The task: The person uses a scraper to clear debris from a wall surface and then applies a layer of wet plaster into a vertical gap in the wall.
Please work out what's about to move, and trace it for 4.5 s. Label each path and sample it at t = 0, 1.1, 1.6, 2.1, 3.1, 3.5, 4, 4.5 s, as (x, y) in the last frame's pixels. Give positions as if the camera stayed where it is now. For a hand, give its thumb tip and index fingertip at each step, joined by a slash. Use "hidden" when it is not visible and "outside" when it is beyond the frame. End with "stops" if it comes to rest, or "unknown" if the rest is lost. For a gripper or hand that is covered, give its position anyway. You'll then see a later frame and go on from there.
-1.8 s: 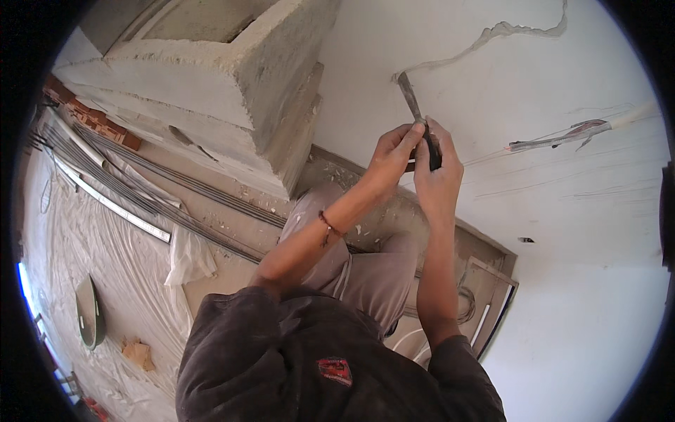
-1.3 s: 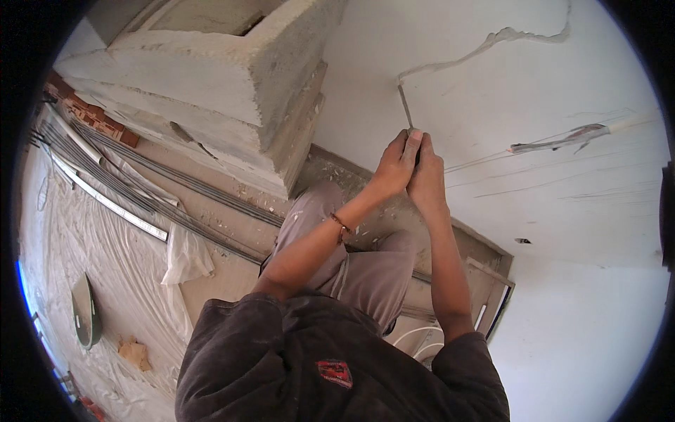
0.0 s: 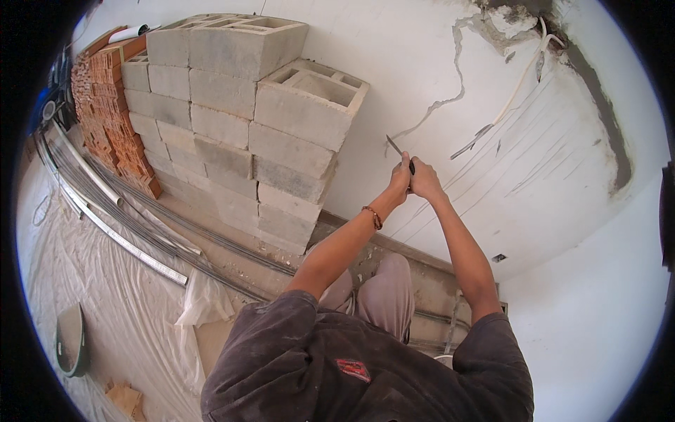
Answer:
metal scraper with black and green handle: (402, 155) (397, 181) (401, 187) (400, 182) (380, 186) (372, 186) (368, 176) (371, 196)
left hand: (405, 153)/(416, 166) (405, 182)/(406, 189) (404, 186)/(411, 200) (403, 182)/(408, 196) (379, 186)/(380, 196) (372, 184)/(372, 188) (372, 177)/(367, 186) (372, 198)/(365, 200)
right hand: (406, 172)/(413, 169) (402, 196)/(407, 192) (404, 204)/(410, 199) (403, 198)/(408, 194) (369, 202)/(378, 200) (363, 194)/(369, 195) (355, 187)/(366, 189) (361, 205)/(366, 208)

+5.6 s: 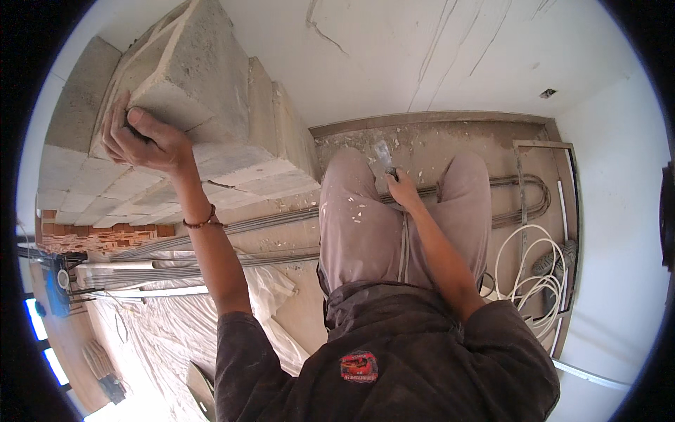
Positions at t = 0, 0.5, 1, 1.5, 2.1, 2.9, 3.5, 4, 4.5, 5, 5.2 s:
metal scraper with black and green handle: (388, 166) (385, 165) (355, 177) (350, 170) (364, 147) (361, 163) (480, 16) outside hidden hidden hidden
left hand: (134, 109)/(130, 92) (134, 121)/(128, 103) (131, 123)/(127, 106) (129, 129)/(128, 113) (133, 125)/(131, 111) (137, 122)/(134, 107) (132, 120)/(130, 102) (129, 128)/(126, 111) (137, 120)/(134, 107) (142, 114)/(138, 100) (126, 126)/(122, 112)
right hand: (387, 174)/(391, 174) (386, 177)/(391, 166) (359, 189)/(364, 174) (371, 187)/(358, 171) (368, 164)/(363, 162) (375, 173)/(376, 165) (474, 43)/(488, 26) (465, 5)/outside unknown

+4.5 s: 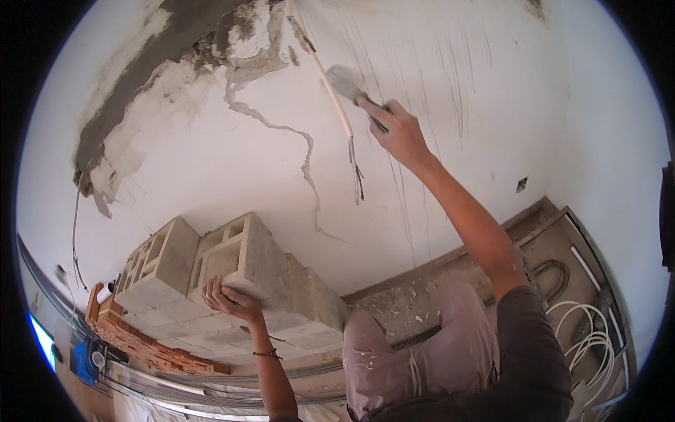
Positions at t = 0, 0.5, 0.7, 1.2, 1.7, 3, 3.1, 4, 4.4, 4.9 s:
metal scraper with black and green handle: (359, 97) (325, 67) (355, 82) (478, 12) (479, 7) (444, 260) (441, 267) (414, 312) (417, 315) (424, 313)
right hand: (374, 122)/(362, 99) (338, 91)/(321, 69) (368, 105)/(361, 79) (480, 24)/(483, 17) (479, 19)/(481, 13) (441, 270)/(444, 263) (434, 277)/(436, 274) (414, 321)/(413, 314) (419, 321)/(418, 312) (424, 320)/(426, 311)

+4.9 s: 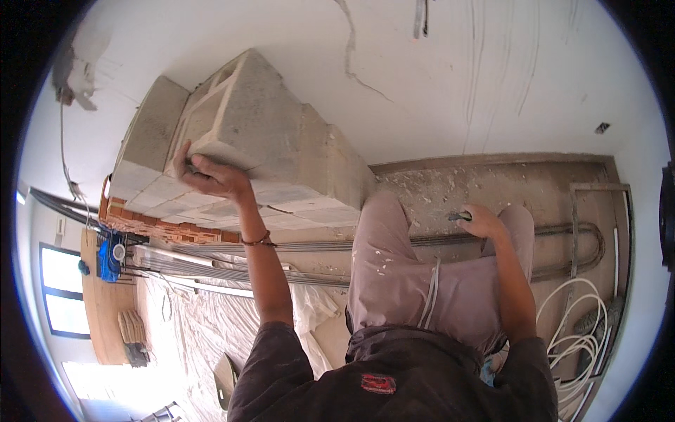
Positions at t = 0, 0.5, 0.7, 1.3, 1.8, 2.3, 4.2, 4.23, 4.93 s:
metal scraper with black and green handle: (460, 215) (457, 214) (457, 210) (450, 216) (447, 216) (449, 217) (433, 313) (445, 283) hidden
left hand: (191, 159)/(185, 147) (195, 156)/(195, 143) (198, 156)/(196, 143) (204, 156)/(201, 146) (206, 152)/(203, 142) (208, 151)/(205, 141) (262, 205)/(241, 175) (263, 204)/(240, 175) (296, 397)/(304, 399)
right hand: (458, 224)/(462, 213) (457, 222)/(462, 213) (456, 218)/(459, 208) (455, 220)/(458, 212) (453, 217)/(456, 211) (455, 219)/(456, 210) (470, 298)/(451, 312) (479, 268)/(460, 276) unknown

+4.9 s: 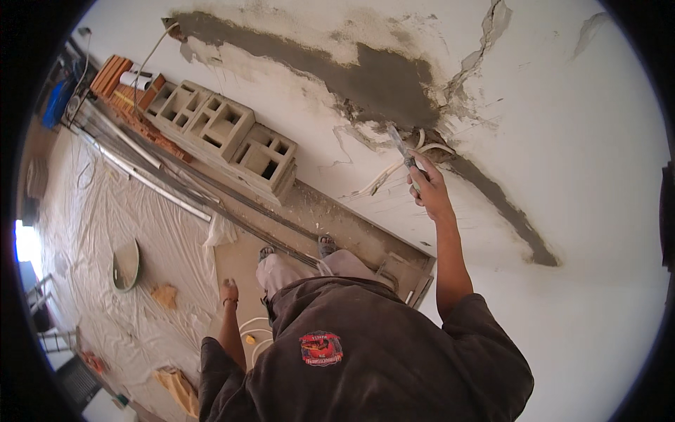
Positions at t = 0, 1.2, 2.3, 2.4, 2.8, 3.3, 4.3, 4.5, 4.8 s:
metal scraper with black and green handle: (407, 156) (380, 142) (410, 152) (399, 142) (393, 139) (390, 137) (339, 86) (305, 86) (343, 94)
left hand: (233, 275)/(232, 279) (295, 282)/(294, 285) (310, 295)/(307, 297) (314, 294)/(308, 295) (314, 292)/(308, 295) (314, 295)/(311, 296) (308, 291)/(306, 292) (309, 285)/(307, 288) (312, 295)/(313, 295)
right hand: (410, 168)/(408, 151) (386, 154)/(383, 136) (411, 158)/(407, 138) (404, 151)/(401, 132) (400, 150)/(397, 131) (394, 145)/(389, 126) (356, 95)/(349, 74) (322, 81)/(312, 62) (343, 83)/(329, 72)

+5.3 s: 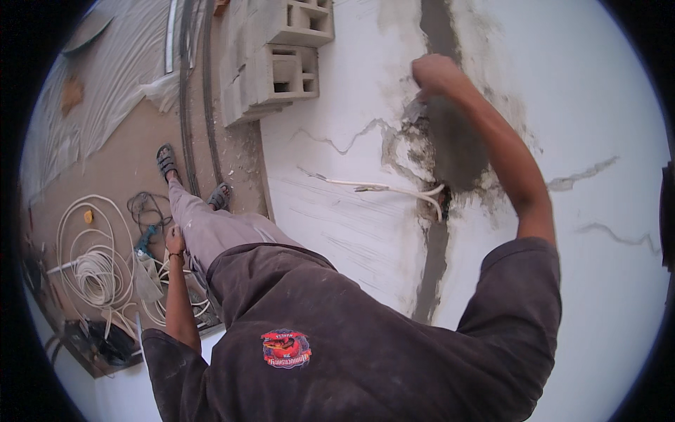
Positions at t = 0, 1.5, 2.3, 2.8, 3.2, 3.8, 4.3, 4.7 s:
metal scraper with black and green handle: (421, 98) (431, 155) (417, 157) (404, 167) (423, 147) (386, 197) (410, 197) (407, 175)
left hand: (177, 223)/(177, 224) (181, 210)/(178, 211) (176, 226)/(176, 226) (175, 225)/(175, 225) (172, 223)/(172, 225) (170, 213)/(167, 214) (177, 172)/(174, 171) (168, 191)/(166, 191)
right hand: (428, 98)/(427, 84) (437, 174)/(440, 146) (422, 170)/(429, 149) (414, 180)/(417, 160) (414, 176)/(419, 155) (387, 219)/(387, 205) (402, 208)/(410, 192) (396, 193)/(405, 179)

